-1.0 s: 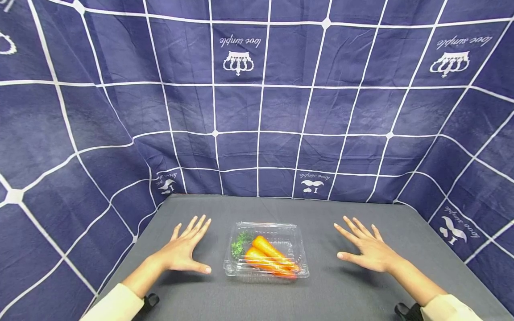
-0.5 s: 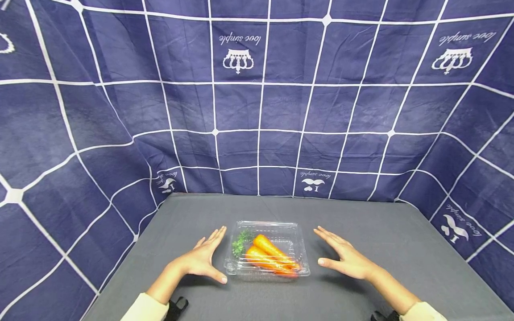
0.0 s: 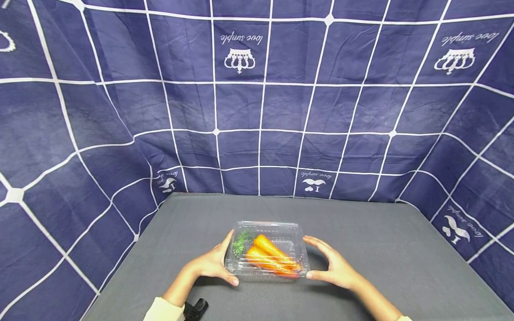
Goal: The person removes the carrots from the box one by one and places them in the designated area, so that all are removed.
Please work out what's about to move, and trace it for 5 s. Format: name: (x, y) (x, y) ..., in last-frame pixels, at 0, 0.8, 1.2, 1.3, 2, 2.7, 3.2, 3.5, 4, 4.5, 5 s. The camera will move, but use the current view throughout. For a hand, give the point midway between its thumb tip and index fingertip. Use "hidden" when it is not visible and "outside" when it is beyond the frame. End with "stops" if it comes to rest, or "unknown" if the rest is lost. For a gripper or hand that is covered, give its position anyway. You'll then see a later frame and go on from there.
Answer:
clear plastic clamshell box: (268, 251) (268, 251) (268, 250) (269, 250) (269, 248) (269, 241) stops
right hand: (304, 260) (303, 262) (304, 258) (304, 254) (303, 233) (300, 212) (297, 214) (296, 217) (294, 220) (293, 222) (298, 221)

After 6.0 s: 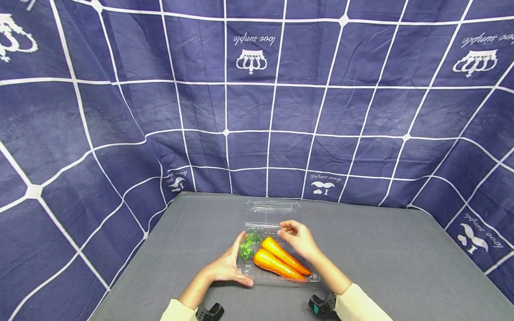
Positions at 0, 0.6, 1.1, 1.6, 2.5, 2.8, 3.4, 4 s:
orange carrot with green top: (281, 254) (281, 253) (280, 251) (283, 237) (316, 235) (325, 239) (329, 247) (327, 248)
right hand: (277, 233) (269, 252) (269, 249) (277, 230) (317, 224) (325, 228) (328, 238) (326, 240)

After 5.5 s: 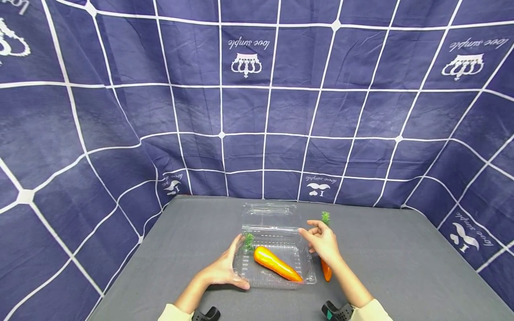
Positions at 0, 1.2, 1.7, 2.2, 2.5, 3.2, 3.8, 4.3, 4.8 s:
orange carrot with green top: (275, 263) (275, 263) (275, 264) (273, 265) (273, 265) (273, 263) (276, 252) (280, 244) (293, 239)
right hand: (301, 229) (265, 252) (262, 260) (262, 264) (262, 265) (261, 262) (266, 245) (276, 235) (293, 229)

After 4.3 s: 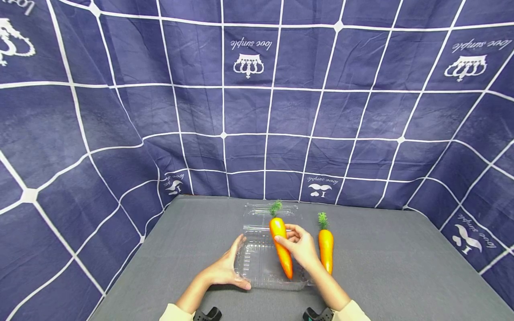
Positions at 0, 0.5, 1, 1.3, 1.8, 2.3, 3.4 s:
orange carrot with green top: (282, 244) (295, 239) (320, 239) (335, 242) (348, 250) (358, 251) (360, 258)
right hand: (277, 235) (295, 230) (322, 230) (337, 234) (351, 241) (361, 245) (361, 252)

